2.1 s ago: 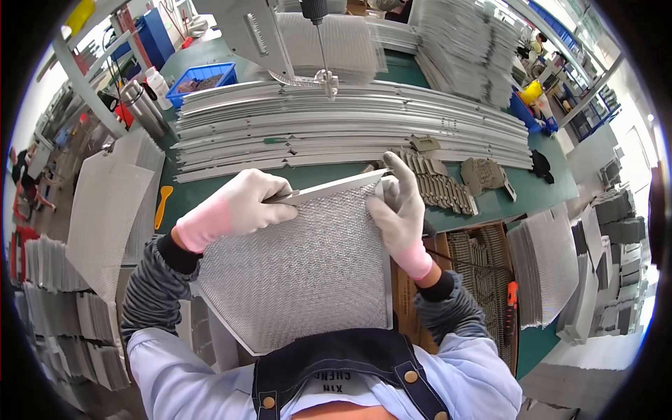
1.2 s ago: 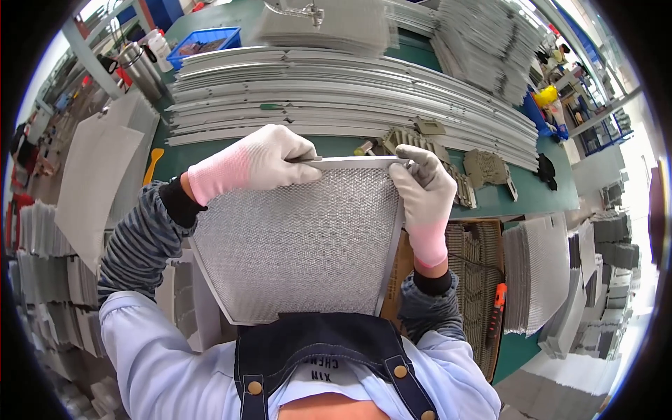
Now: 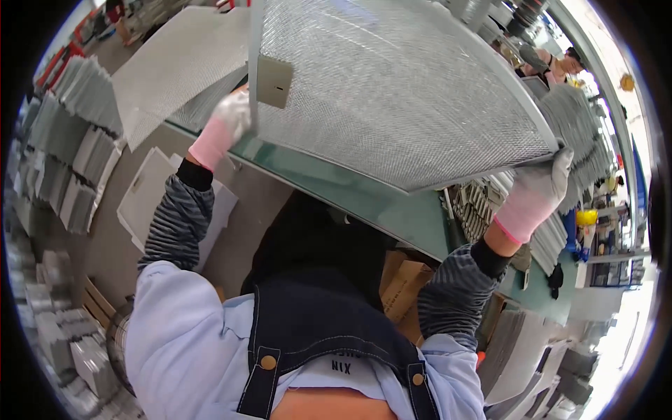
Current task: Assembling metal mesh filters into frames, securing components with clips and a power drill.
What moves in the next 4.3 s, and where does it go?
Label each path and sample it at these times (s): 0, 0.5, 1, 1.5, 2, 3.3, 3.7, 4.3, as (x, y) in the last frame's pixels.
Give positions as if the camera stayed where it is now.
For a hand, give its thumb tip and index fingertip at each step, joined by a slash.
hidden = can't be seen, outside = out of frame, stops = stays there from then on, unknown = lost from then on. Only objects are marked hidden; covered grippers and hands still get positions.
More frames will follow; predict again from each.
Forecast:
framed metal mesh filter: (388, 94) (371, 74) (370, 58) (378, 61) (376, 61) (369, 62) (374, 58) (368, 58)
small mallet with black handle: (452, 223) (452, 223) (449, 203) (498, 160) (593, 88) (452, 207) stops
power drill with screw feeder: (525, 19) (525, 19) (525, 19) (525, 19) (525, 19) (534, 35) (550, 29) (578, 21)
left hand: (267, 95)/(267, 99) (477, 130)/(479, 95) (470, 106)/(473, 73) (463, 114)/(462, 92) (466, 117)/(457, 93) (470, 119)/(474, 90) (473, 119)/(479, 90) (480, 125)/(473, 101)
right hand: (566, 154)/(548, 142) (497, 129)/(494, 115) (446, 200)/(447, 201) (481, 152)/(476, 141) (549, 97)/(542, 67) unknown

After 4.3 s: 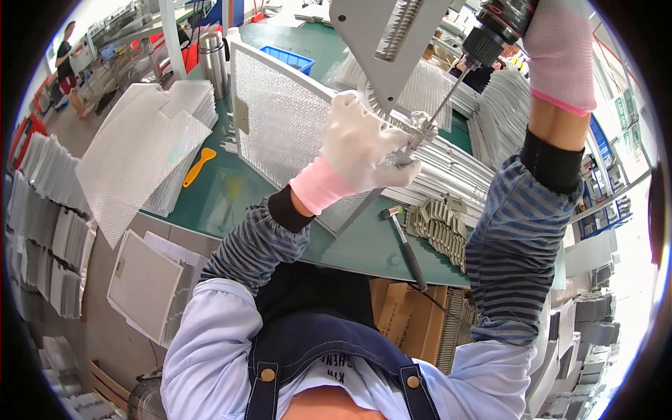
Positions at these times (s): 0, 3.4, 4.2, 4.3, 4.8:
framed metal mesh filter: (294, 131) (344, 263) (336, 262) stops
power drill with screw feeder: (494, 29) hidden (400, 150) (394, 159) (384, 163)
left hand: (412, 164)/(401, 143) (341, 242)/(335, 230) (347, 247)/(347, 230) (343, 248)/(341, 234) (344, 246)/(338, 235)

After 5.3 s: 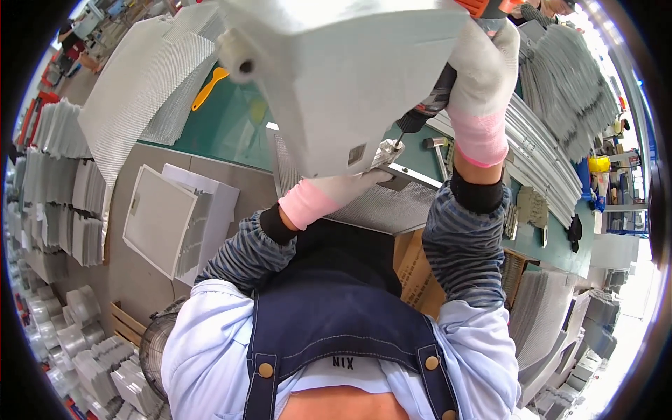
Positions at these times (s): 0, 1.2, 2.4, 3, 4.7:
framed metal mesh filter: (368, 202) (331, 177) (319, 184) (318, 196) (190, 130)
small mallet with black handle: (441, 163) (441, 163) hidden (416, 169) hidden
left hand: (387, 178)/(374, 156) (221, 174)/(223, 165) (244, 134)/(259, 120) (260, 124)/(266, 102) (124, 262)/(127, 250)
right hand: (454, 24)/(439, 16) (530, 90)/(494, 62) (428, 160)/(424, 143) (410, 160)/(403, 148) (322, 158)/(312, 102)

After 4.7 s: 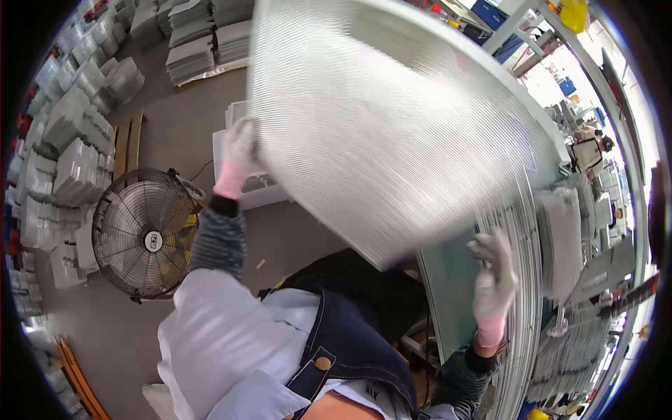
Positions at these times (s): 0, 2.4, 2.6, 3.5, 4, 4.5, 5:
framed metal mesh filter: (383, 131) (301, 134) stops
notched metal mesh sheet: hidden (445, 275) (447, 276) (459, 282) (436, 265) (445, 278) (460, 280)
notched metal mesh sheet: hidden hidden (433, 308) (439, 292) hidden hidden hidden
notched metal mesh sheet: hidden hidden outside outside outside (449, 401) (450, 284)
left hand: (257, 122)/(266, 119) (474, 180)/(476, 185) (475, 196)/(479, 198) (472, 203)/(479, 205) (473, 189)/(476, 190) (476, 197)/(482, 197) (472, 180)/(469, 191)

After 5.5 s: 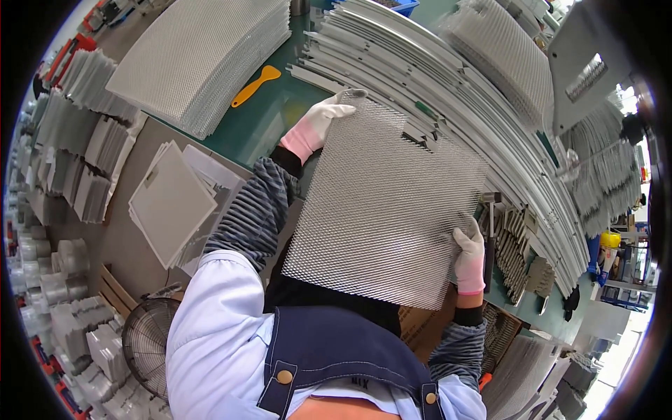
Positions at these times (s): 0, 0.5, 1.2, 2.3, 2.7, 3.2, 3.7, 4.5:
notched metal mesh sheet: (383, 208) (381, 205) (370, 280) (390, 260) (373, 267) (359, 263) (365, 264) (373, 256)
olive latch plate: (531, 225) (531, 225) (531, 225) (542, 216) (466, 184) (409, 183) (409, 195) (396, 200)
left hand: (352, 106)/(363, 96) (344, 100)/(348, 94) (326, 167)/(345, 151) (406, 217)/(405, 207) (401, 225)/(421, 206) (395, 224)/(422, 212) (379, 199)/(381, 190) (324, 147)/(325, 150)
right hand: (457, 228)/(458, 212) (455, 236)/(472, 220) (439, 308)/(446, 282) (541, 225)/(550, 211) (468, 192)/(472, 171) (419, 188)/(413, 177) (418, 203)/(410, 189) (474, 175)/(466, 172)

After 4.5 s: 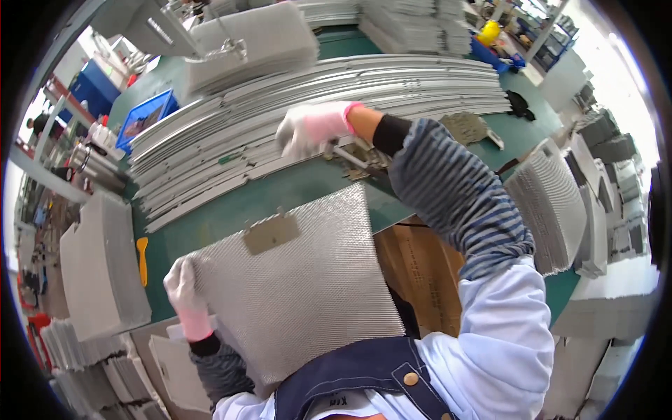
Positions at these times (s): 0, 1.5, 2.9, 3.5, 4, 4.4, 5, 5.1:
notched metal mesh sheet: (299, 283) (311, 280) (270, 347) (255, 357) (279, 344) (289, 340) (286, 331) (283, 324)
olive latch plate: (271, 233) (293, 221) (288, 274) (268, 300) (260, 305) (275, 295) (308, 243) (310, 240)
aluminium frame strip: (257, 172) hidden (155, 280) (159, 290) (259, 251) (260, 244) (228, 200) (237, 200)
left hand: (188, 262)/(196, 261) (210, 248)/(206, 222) (195, 305)/(190, 276) (177, 316)/(167, 279) (152, 329)/(150, 301) (149, 317)/(149, 293) (172, 291)/(164, 280) (181, 275)/(180, 276)
right hand: (293, 153)/(294, 155) (394, 72)/(387, 68) (202, 276)/(200, 267) (196, 307)/(187, 288) (403, 230)/(352, 216) (366, 255)/(318, 216) (299, 230)/(277, 194) (302, 220)/(281, 186)

